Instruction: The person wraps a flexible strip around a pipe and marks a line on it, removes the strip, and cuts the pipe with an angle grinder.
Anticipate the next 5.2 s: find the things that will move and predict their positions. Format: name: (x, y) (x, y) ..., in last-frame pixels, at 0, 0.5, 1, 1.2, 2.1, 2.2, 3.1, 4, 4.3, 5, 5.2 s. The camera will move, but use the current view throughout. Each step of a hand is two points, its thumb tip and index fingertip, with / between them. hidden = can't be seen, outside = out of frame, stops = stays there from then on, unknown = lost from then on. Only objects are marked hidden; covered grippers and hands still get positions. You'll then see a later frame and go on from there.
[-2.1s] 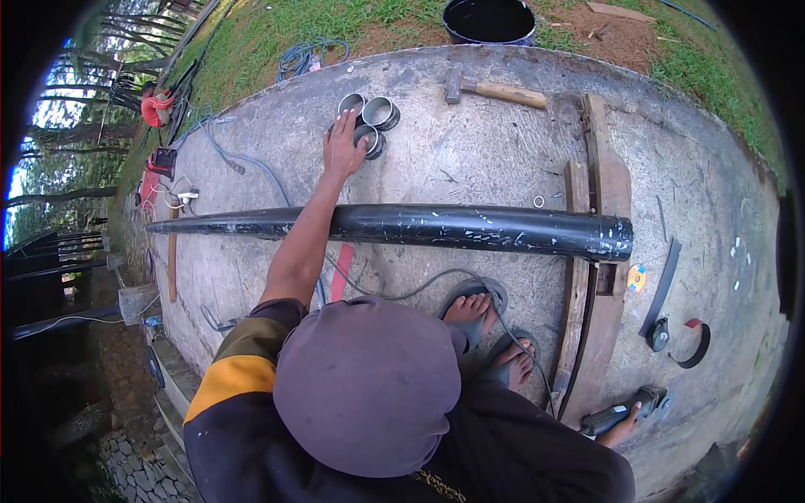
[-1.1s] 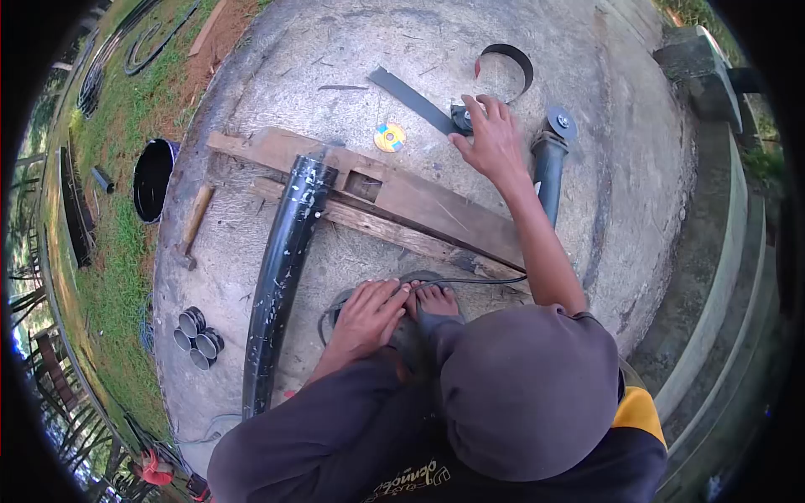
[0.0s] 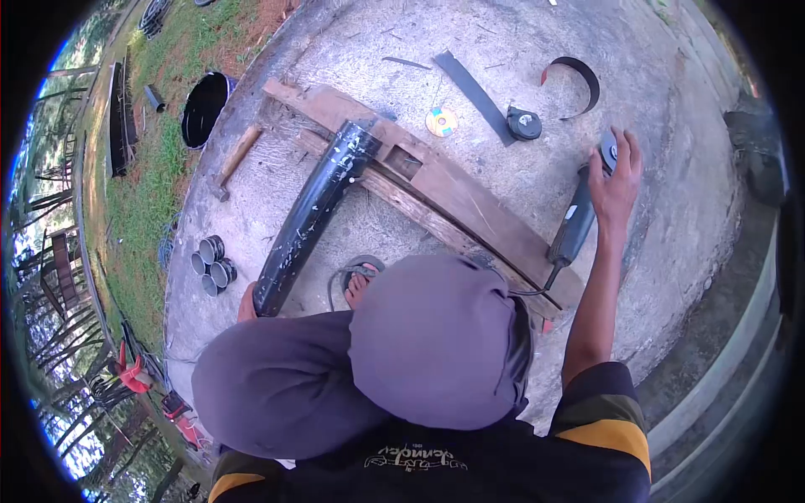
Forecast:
long black pipe: (306, 220) (302, 207) (305, 215) (312, 213) (336, 163) (343, 154) (313, 214) (324, 192) (330, 183) (336, 173) (315, 186)
flexible red and black strip: (587, 74) (587, 74) (587, 74) (587, 74) (587, 74) (587, 74) (558, 66) (543, 148) (502, 126) (514, 153) (525, 150)
left hand: (283, 316)/(256, 281) (287, 290)/(275, 254) (283, 297)/(275, 265) (281, 306)/(275, 276) (336, 154)/(326, 124) (359, 181)/(350, 150) (320, 247)/(302, 202) (325, 237)/(313, 196) (325, 233)/(312, 189) (322, 217)/(301, 178) (272, 212)/(229, 150)
right hand: (595, 149)/(617, 128) (613, 294)/(634, 288) (597, 311)/(616, 310) (615, 283)/(631, 280) (521, 144)/(526, 121) (541, 102)/(557, 80) (537, 52)/(552, 48) (535, 158)/(541, 139) (508, 147)/(510, 129) (479, 125)/(482, 113) (481, 121)/(485, 104)

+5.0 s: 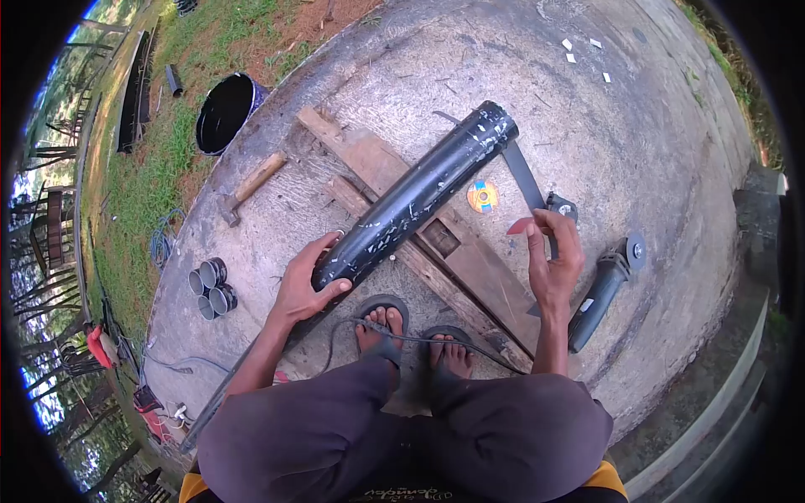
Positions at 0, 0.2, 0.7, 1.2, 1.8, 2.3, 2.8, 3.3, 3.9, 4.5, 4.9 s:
long black pipe: (371, 239) (355, 262) (355, 262) (355, 262) (399, 214) (375, 245) (377, 231) (393, 227) (304, 306) (314, 303) (325, 290)
flexible red and black strip: (546, 239) (558, 241) (561, 251) stops
left hand: (352, 285)/(330, 234) (330, 323)/(275, 231) unknown
right hand: (532, 226)/(538, 213) (542, 231)/(551, 216) outside/(699, 451) (624, 331)/(645, 300) (516, 132)/(558, 114) (440, 185)/(489, 153) (470, 149)/(515, 141) (461, 155)/(512, 139) (488, 141)/(511, 130) (462, 164)/(490, 139) (505, 216)/(516, 191)

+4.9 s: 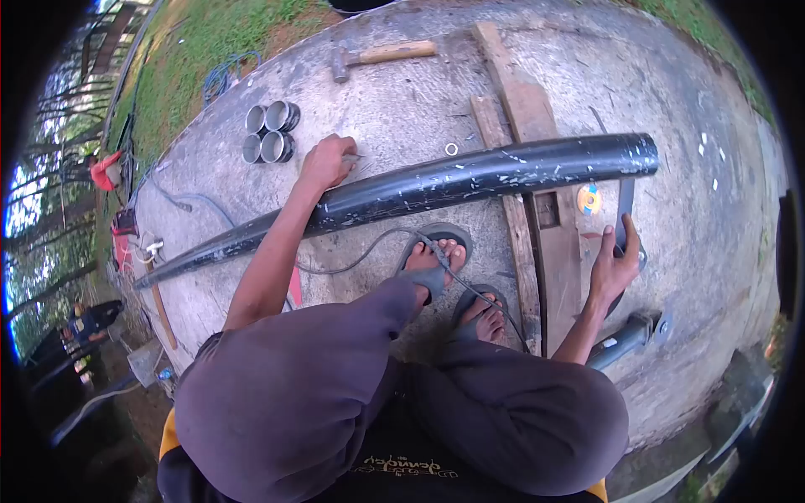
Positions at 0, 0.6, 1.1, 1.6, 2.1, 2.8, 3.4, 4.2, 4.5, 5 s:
long black pipe: (396, 192) (396, 192) (488, 155) (498, 152) (501, 149) (528, 168) stops
angle grinder: (628, 340) (628, 340) (628, 340) (628, 340) (629, 359) (523, 439) (546, 451) stops
flexible red and black strip: (616, 299) (616, 299) (616, 299) (616, 299) (616, 299) (616, 299) (616, 299) (636, 303) (571, 282) (607, 255)
round black tape measure: (640, 258) (640, 258) (656, 257) (670, 257) (662, 262) stops
flat straight grey strip: (625, 205) (625, 205) (625, 205) (674, 230) stops
left hand: (351, 164)/(348, 147) (458, 163)/(455, 133) (463, 166)/(455, 157) (457, 161)/(453, 153) (457, 145)/(452, 135) (461, 109)/(468, 81) (458, 130)/(468, 106) (510, 164)/(521, 118) (595, 281)/(615, 227) (615, 173)/(625, 117)
right hand: (609, 229)/(626, 216) (586, 235)/(593, 208) (627, 237)/(653, 219) (660, 250)/(677, 244) (624, 338)/(616, 345) (516, 427)/(513, 434) (568, 414)/(570, 422) (631, 312)/(630, 312) (574, 289)/(568, 282) (634, 315)/(630, 270)

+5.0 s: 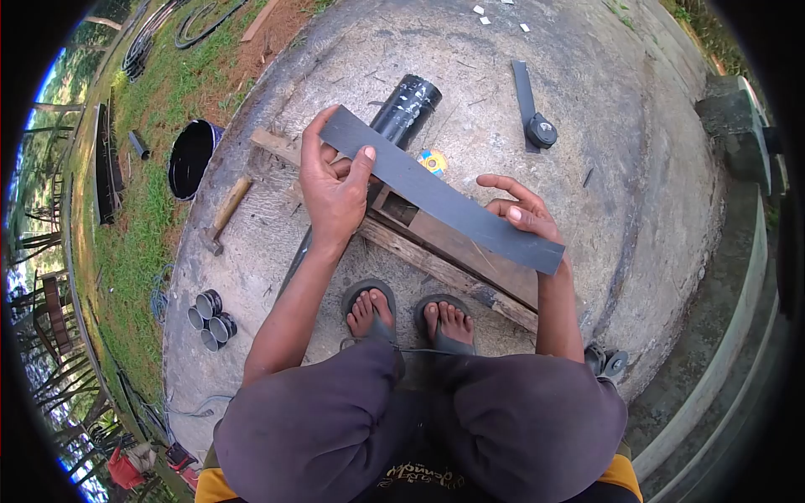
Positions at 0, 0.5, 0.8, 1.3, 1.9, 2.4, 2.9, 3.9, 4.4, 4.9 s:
flexible red and black strip: (440, 197) (444, 204) (437, 211) (423, 215) (424, 176) (447, 197) (422, 183) (470, 151) (442, 123) (439, 114)
left hand: (366, 149)/(331, 109) (408, 170)/(389, 127) (402, 182)/(384, 139) (380, 181)/(362, 145) (400, 152)/(392, 133) (390, 164)/(384, 138) (374, 159)/(370, 135) (378, 113)/(371, 103) (396, 86)/(397, 86) (405, 94)/(399, 76)
right hand: (507, 213)/(480, 182) (477, 166)/(495, 135) (432, 129)/(453, 111) (399, 138)/(442, 110) (426, 194)/(431, 182) (430, 221)/(446, 170) (435, 215)/(448, 181) (485, 167)/(488, 156) (432, 118)/(432, 108) (431, 121)/(435, 112)

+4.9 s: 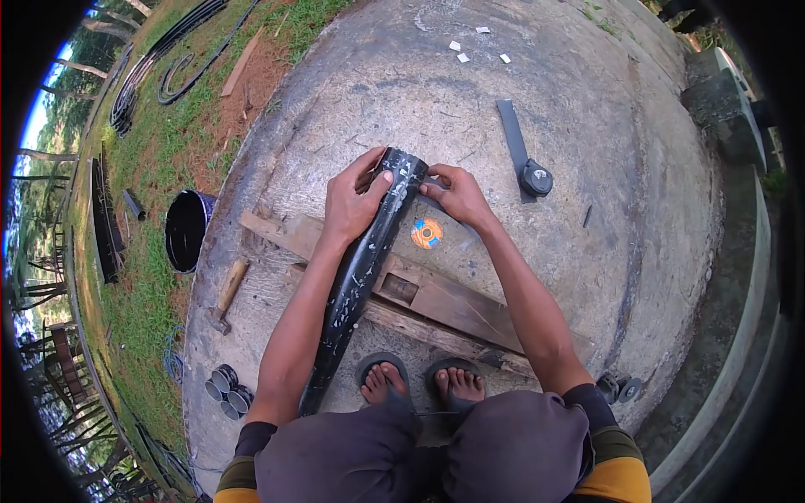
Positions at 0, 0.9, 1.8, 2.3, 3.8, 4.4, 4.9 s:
flexible red and black strip: (428, 186) (433, 188) (409, 179) (404, 168) (385, 157) (388, 159) (392, 160)
left hand: (388, 174)/(380, 149) (383, 166)/(387, 144) (381, 167)/(386, 146) (398, 171)/(388, 164) (384, 149)/(372, 158) (383, 147)/(376, 148) (380, 148)/(379, 151)
right hand: (420, 190)/(423, 177) (429, 192)/(433, 179) (400, 159)/(389, 133) (366, 135)/(361, 108) (405, 183)/(418, 154) stops

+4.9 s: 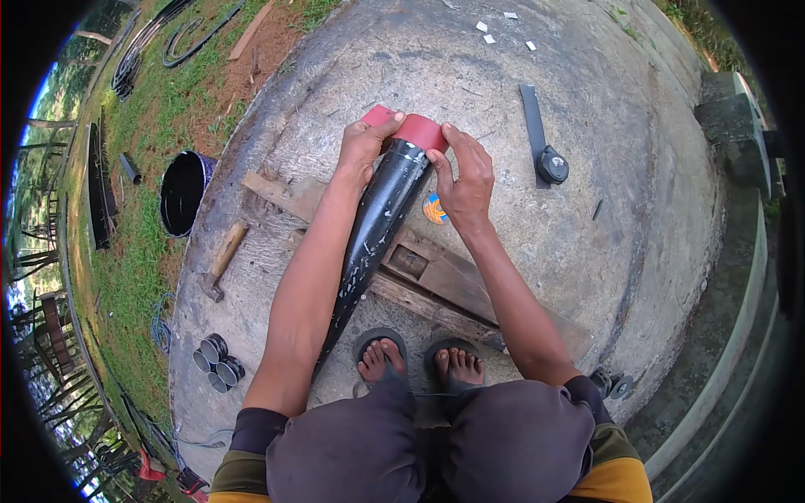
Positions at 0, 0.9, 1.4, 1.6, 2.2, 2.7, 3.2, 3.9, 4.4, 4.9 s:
long black pipe: (362, 249) (362, 249) (362, 249) (362, 249) (362, 249) (362, 249) (362, 249) (351, 268) (347, 270) (356, 274)
flexible red and black strip: (415, 128) (420, 130) (419, 131) (421, 131) (424, 130) (424, 131) (428, 132) (430, 139) (429, 136) (435, 131)
small thin marking tool: (597, 209) (597, 209) (597, 209) (597, 209) (597, 209) (597, 209) (597, 209) (597, 209) (601, 206) (574, 187)
left hand: (403, 114)/(400, 119) (407, 118)/(405, 121) (408, 119)/(407, 124) (408, 118)/(408, 125) (407, 121)/(410, 126) (407, 125)/(400, 131) (432, 129)/(426, 151) (428, 127)/(440, 147) (433, 129)/(436, 143) (444, 158)/(413, 144)
right hand: (427, 153)/(446, 128) (433, 153)/(445, 127) (435, 151)/(447, 124) (436, 152)/(448, 125) (434, 154)/(447, 126) (433, 154)/(446, 126) (429, 155)/(446, 128) (500, 200)/(508, 179) (597, 206)/(611, 207) (571, 188)/(573, 181)

